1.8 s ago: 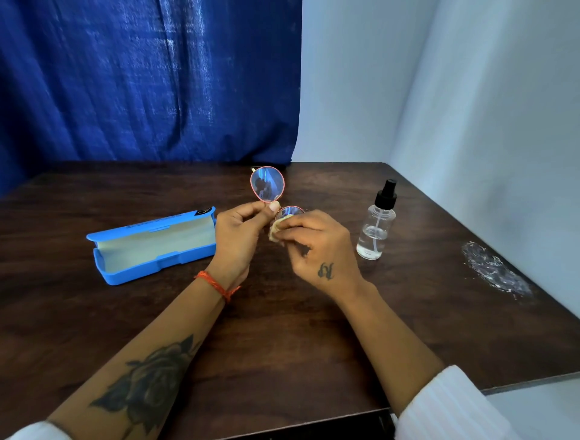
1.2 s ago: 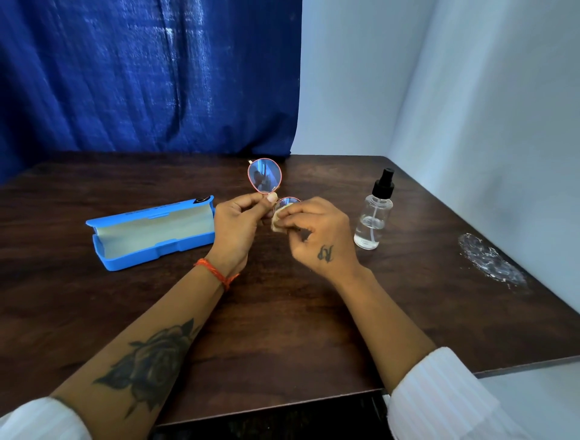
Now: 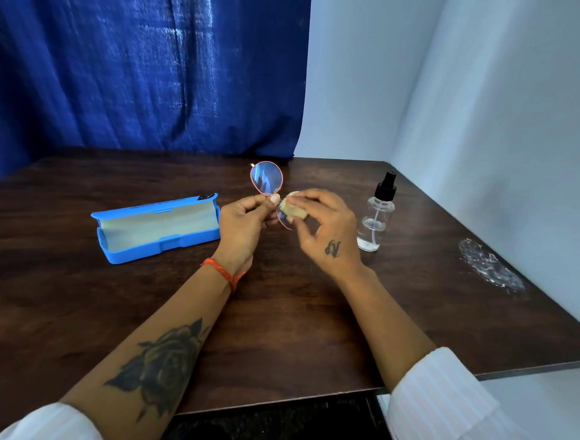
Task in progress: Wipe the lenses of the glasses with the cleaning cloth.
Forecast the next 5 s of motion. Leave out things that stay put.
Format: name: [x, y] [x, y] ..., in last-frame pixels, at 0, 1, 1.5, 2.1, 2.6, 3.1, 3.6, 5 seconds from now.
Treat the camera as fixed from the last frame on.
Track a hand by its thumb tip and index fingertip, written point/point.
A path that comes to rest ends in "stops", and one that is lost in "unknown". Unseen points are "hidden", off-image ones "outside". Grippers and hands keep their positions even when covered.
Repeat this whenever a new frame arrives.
round wire-frame glasses: [276, 195] [276, 196] [277, 196] [287, 201] [288, 205] stops
yellow cleaning cloth: [293, 208] [286, 222] [286, 212] [291, 163] [292, 186] [284, 191] [277, 186] [285, 181]
left hand: [277, 196]/[282, 198] [275, 196]/[281, 201] [278, 197]/[284, 202] [284, 198]/[288, 203] [287, 203]/[291, 205] stops
right hand: [296, 215]/[292, 198] [295, 226]/[285, 224] [296, 220]/[284, 208] [295, 171]/[294, 154] [306, 194]/[290, 183] [302, 200]/[282, 190] [298, 197]/[275, 182] [302, 195]/[282, 176]

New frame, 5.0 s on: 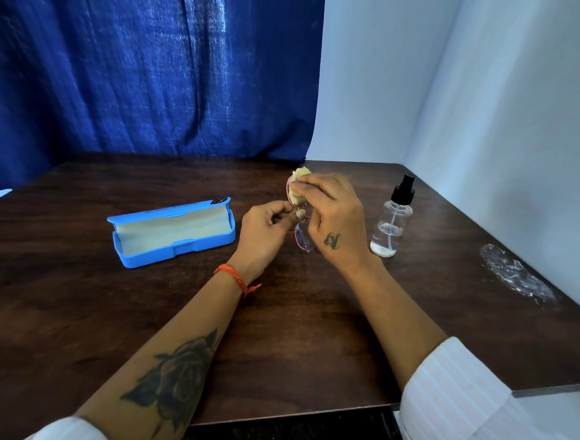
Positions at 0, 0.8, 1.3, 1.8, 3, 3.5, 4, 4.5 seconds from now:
round wire-frame glasses: [303, 212] [287, 204] [286, 200] [285, 190] [305, 221] [313, 229] stops
yellow cleaning cloth: [299, 185] [333, 251] [319, 278] stops
left hand: [300, 211]/[305, 207] [290, 200]/[293, 198] [288, 199]/[292, 202] [284, 196]/[289, 192] [264, 208]/[270, 196] [261, 221]/[278, 213] [283, 227]/[288, 218] [274, 232]/[284, 227]
right hand: [316, 199]/[296, 180] [337, 255]/[328, 235] [339, 217]/[337, 192] [312, 219]/[317, 210] [333, 213]/[323, 204] [330, 224]/[322, 216] [334, 218]/[324, 211] [341, 239]/[334, 233]

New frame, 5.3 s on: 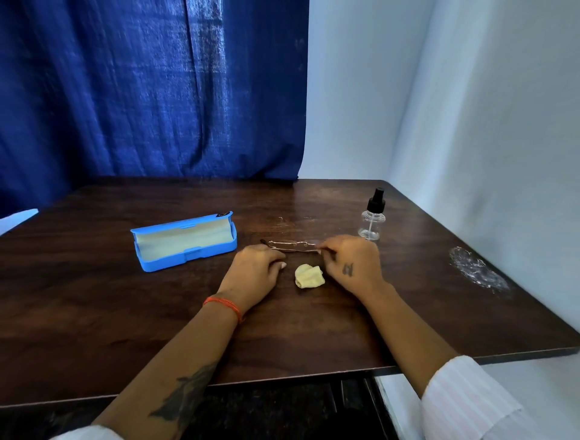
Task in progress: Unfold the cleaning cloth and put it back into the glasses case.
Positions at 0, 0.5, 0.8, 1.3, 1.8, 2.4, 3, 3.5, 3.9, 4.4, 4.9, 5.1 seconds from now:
round wire-frame glasses: [295, 246] [264, 244] stops
yellow cleaning cloth: [309, 276] [300, 284] [291, 264] [288, 257] [282, 256] [222, 256] [173, 238] [167, 244] [167, 246] [157, 247] stops
left hand: [284, 258]/[285, 250] [293, 276]/[288, 229] [289, 266]/[288, 240] [277, 259]/[279, 249] [261, 258]/[255, 250] [192, 254]/[187, 245] [145, 240]/[149, 233] [150, 246]/[152, 237] [184, 260]/[173, 238] [174, 231]/[152, 197] [159, 215]/[151, 220] [163, 219]/[156, 222]
right hand: [323, 253]/[317, 250] [302, 275]/[294, 269] [291, 251]/[288, 247] [307, 242]/[300, 230] [317, 243]/[316, 238] [267, 249]/[268, 241] [222, 229]/[226, 226] [211, 246]/[209, 238] [184, 264]/[191, 240] [186, 274]/[185, 241] [184, 276]/[190, 242] [191, 279]/[193, 241]

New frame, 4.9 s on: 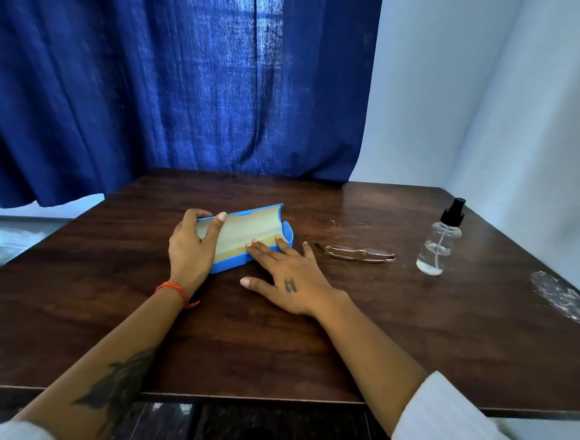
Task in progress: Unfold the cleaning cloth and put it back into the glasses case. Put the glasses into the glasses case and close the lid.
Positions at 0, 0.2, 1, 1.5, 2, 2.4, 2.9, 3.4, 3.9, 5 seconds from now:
round wire-frame glasses: [358, 254] [358, 254] [355, 255] [321, 239] [249, 244] [254, 249] [255, 252] [255, 252] hidden hidden
blue glasses case: [245, 238] [248, 239] [252, 241] [253, 241] [252, 243] [256, 243] [256, 244] [256, 249] [259, 253] [320, 252]
left hand: [221, 213]/[211, 217] [224, 217]/[216, 219] [228, 221]/[222, 220] [229, 220]/[224, 219] [233, 221]/[227, 222] [232, 222]/[227, 221] [232, 223]/[227, 221] [229, 224]/[233, 236] [237, 253]/[244, 237] [296, 245]/[288, 217]
right hand: [242, 277]/[247, 242] [249, 281]/[251, 242] [357, 255]/[358, 254] [334, 247]/[337, 246] [272, 250]/[267, 248] [274, 265]/[266, 257] [244, 267]/[257, 242] [292, 223]/[294, 201] [289, 235]/[294, 218] [345, 248]/[351, 226]

